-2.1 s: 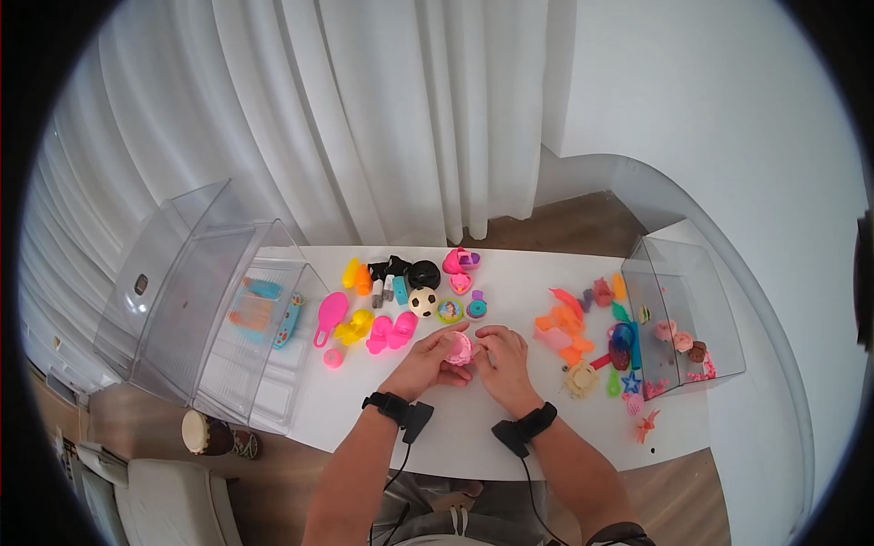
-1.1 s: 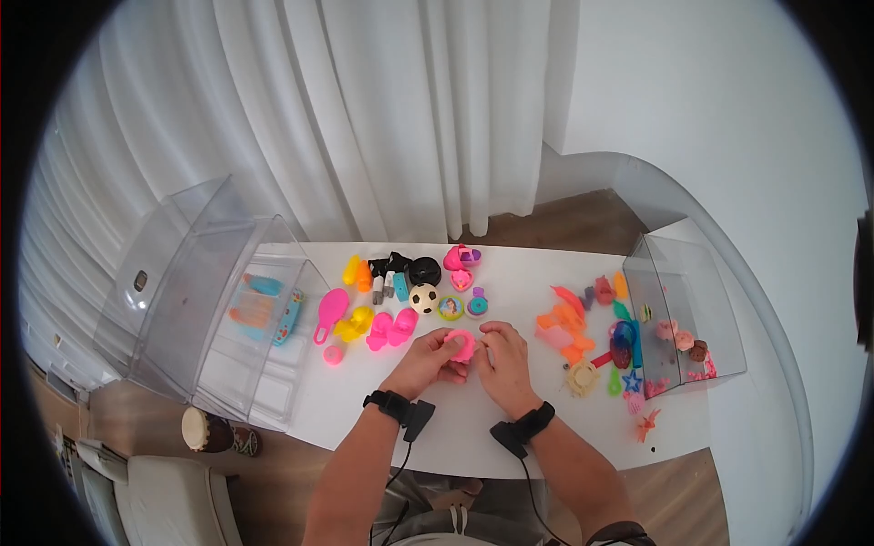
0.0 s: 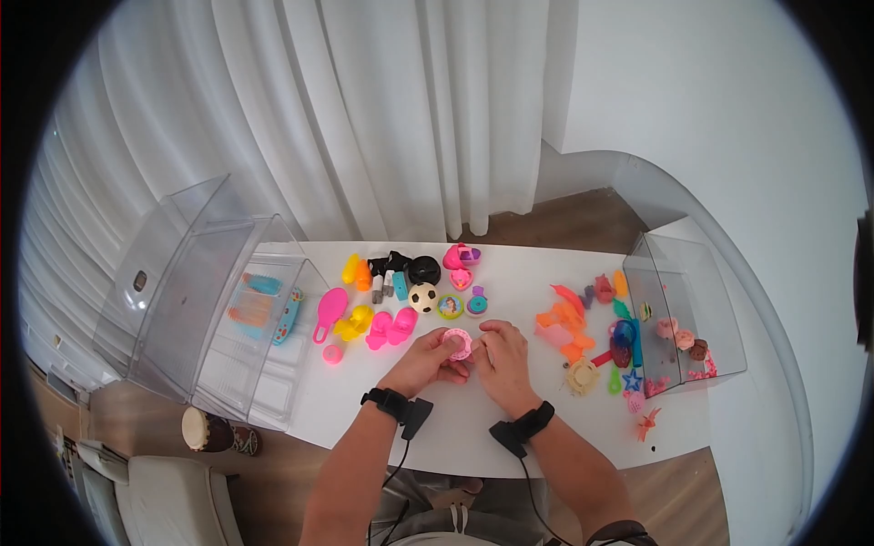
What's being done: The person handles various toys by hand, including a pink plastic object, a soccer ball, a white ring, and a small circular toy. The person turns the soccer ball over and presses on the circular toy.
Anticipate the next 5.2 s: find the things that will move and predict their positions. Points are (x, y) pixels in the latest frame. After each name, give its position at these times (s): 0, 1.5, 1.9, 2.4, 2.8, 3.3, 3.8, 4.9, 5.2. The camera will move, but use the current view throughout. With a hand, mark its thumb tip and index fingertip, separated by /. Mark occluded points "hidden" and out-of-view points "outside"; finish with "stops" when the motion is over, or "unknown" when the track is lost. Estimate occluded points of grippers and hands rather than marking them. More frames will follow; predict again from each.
bright pink round toy piece: (462, 351) (484, 325) (457, 355) (467, 344) (456, 356) (460, 355) (470, 344) (453, 358) (452, 350)
left hand: (458, 334)/(466, 343) (447, 330)/(458, 335) (461, 338)/(468, 346) (445, 326)/(459, 336) (444, 322)/(462, 344) (459, 338)/(463, 343) (445, 327)/(459, 333) stops
right hand: (476, 346)/(480, 345) (499, 331)/(502, 331) (472, 350)/(479, 346) (480, 343)/(485, 342) (481, 343)/(485, 340) (478, 347)/(481, 343) (481, 344)/(485, 342) (452, 373)/(469, 329) (451, 369)/(464, 333)

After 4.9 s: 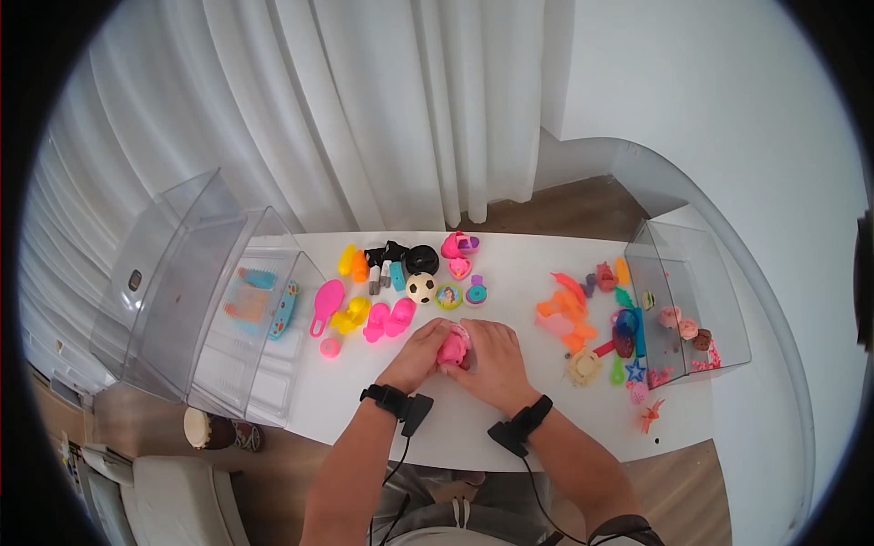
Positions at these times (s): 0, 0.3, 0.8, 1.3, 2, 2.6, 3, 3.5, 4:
left hand: (444, 321)/(460, 328) (440, 317)/(463, 330) (451, 326)/(463, 327) (455, 330)/(465, 330) (453, 333)/(455, 327) (454, 334)/(453, 327) (455, 336)/(453, 326) (456, 339)/(452, 329) (436, 321)/(459, 328)

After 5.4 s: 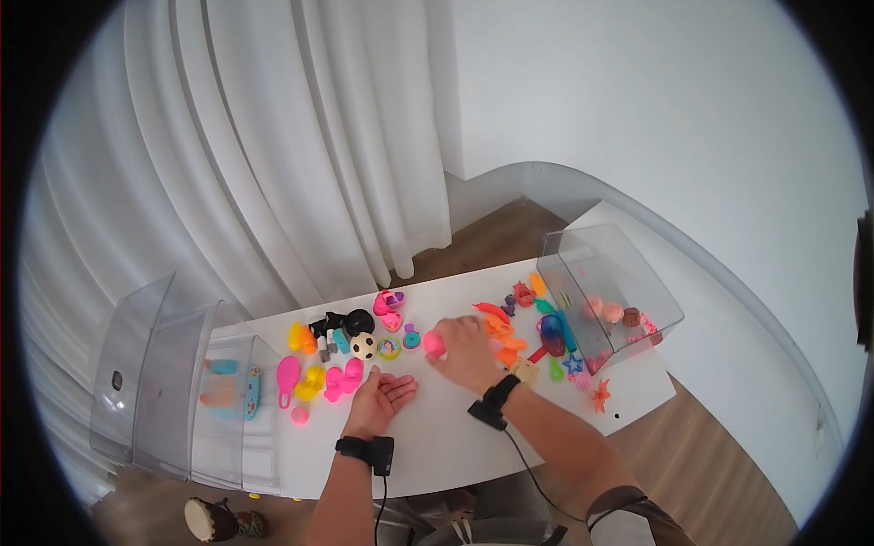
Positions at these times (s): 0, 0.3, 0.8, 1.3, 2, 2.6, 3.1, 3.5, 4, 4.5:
bright pink round toy piece: (433, 343) (478, 301) (460, 291) (469, 298) stops
pink toy shoe: (333, 384) (333, 384) (333, 384) (333, 384) (333, 384) (340, 392) (392, 397) (397, 392) (397, 397) (390, 404)
pink toy shoe: (352, 375) (352, 375) (352, 375) (352, 375) (352, 375) (365, 388) (409, 412) (411, 414) (406, 415) (400, 398)
left hand: (373, 366)/(392, 379) (374, 367)/(392, 380) (379, 368)/(394, 379) (380, 368)/(395, 379) (384, 389)/(383, 391) (380, 428)/(362, 403) (384, 418)/(376, 396) (386, 401)/(379, 392) (373, 390)/(378, 388) (381, 393)/(379, 392)
right hand: (430, 356)/(436, 334) (476, 316)/(486, 295) (458, 299)/(469, 282) (469, 308)/(479, 289) (409, 369)/(415, 352) (416, 386)/(420, 365) (422, 416)/(421, 387) (422, 427)/(416, 403) (418, 431)/(416, 408) (400, 412)/(390, 389)

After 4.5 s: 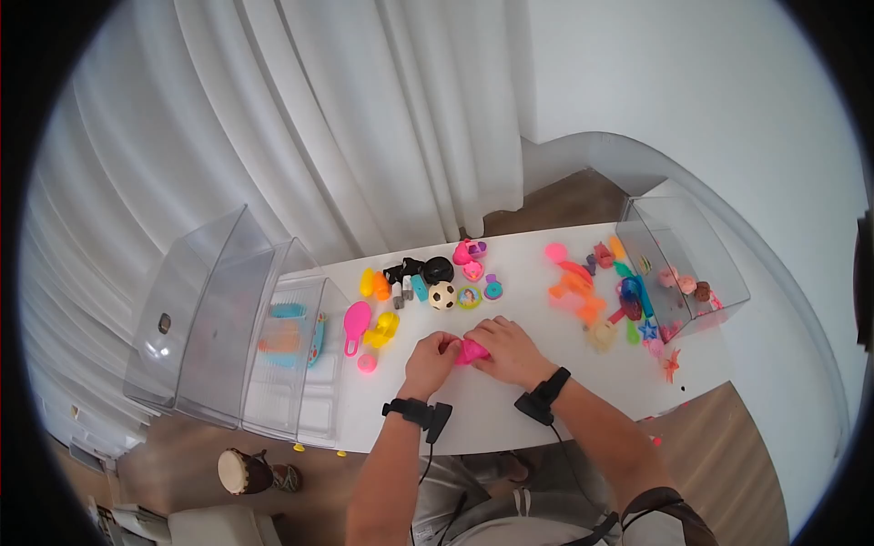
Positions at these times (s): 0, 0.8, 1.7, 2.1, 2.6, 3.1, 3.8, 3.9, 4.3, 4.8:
pink toy shoe: (463, 356) (485, 344) (477, 344) (485, 345) (485, 343) (479, 346) (476, 343) (471, 345) (479, 346) (478, 344)
pink toy shoe: (477, 349) (486, 317) (481, 328) (490, 315) (483, 328) (486, 328) (484, 333) (484, 331) (490, 317) (483, 331)
left hand: (458, 342)/(455, 343) (475, 338)/(470, 331) (474, 333)/(472, 333) (472, 344)/(469, 337) (477, 334)/(472, 333) (473, 332)/(467, 342) (469, 330)/(467, 330) (469, 330)/(468, 332) (468, 338)/(467, 335) (474, 336)/(471, 330)
right hand: (477, 364)/(470, 338) (499, 319)/(498, 307) (493, 324)/(488, 329) (508, 309)/(501, 313) (503, 315)/(492, 330) (492, 325)/(498, 336) (496, 325)/(491, 341) (494, 324)/(494, 335) (505, 314)/(504, 322) (499, 319)/(491, 335)

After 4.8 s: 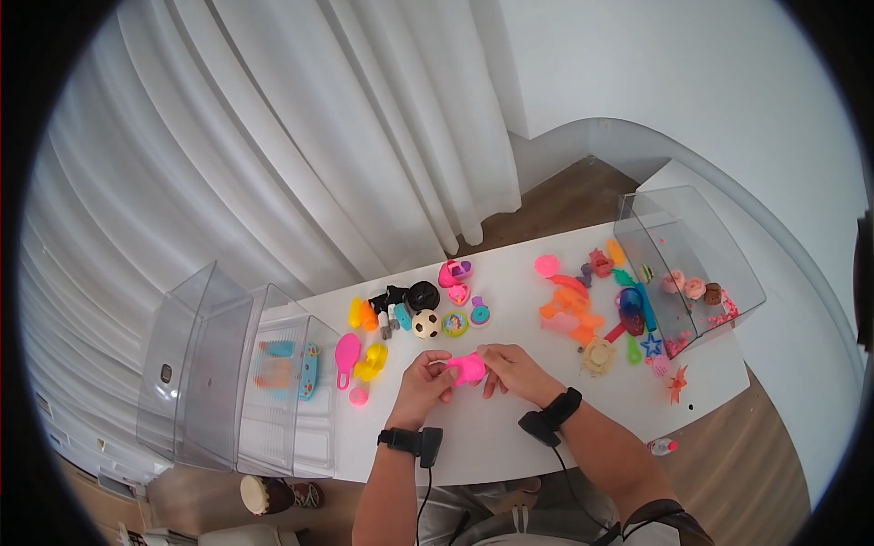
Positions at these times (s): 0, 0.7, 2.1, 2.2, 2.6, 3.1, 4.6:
pink toy shoe: (466, 373) (468, 373) (473, 374) (473, 374) (471, 375) (448, 360) (463, 370)
pink toy shoe: (467, 362) (475, 341) (465, 352) (470, 346) (464, 359) (468, 370) (460, 354)
right hand: (480, 352)/(475, 367) (493, 340)/(491, 343) (483, 349)/(486, 356) (487, 343)/(488, 350) (479, 354)/(476, 357) (465, 383)/(471, 339) (480, 355)/(479, 370)

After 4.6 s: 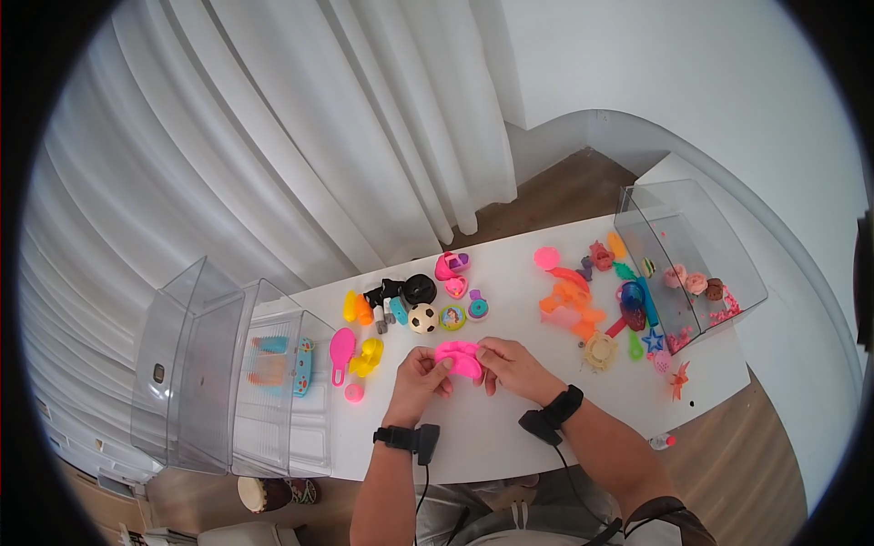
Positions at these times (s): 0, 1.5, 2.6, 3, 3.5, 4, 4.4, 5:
left hand: (449, 357)/(447, 363) (451, 361)/(448, 355) (450, 359)/(453, 362) (447, 359)/(448, 365) (452, 366)/(444, 342) (451, 357)/(453, 360) (458, 361)/(462, 367) (454, 364)/(451, 357)

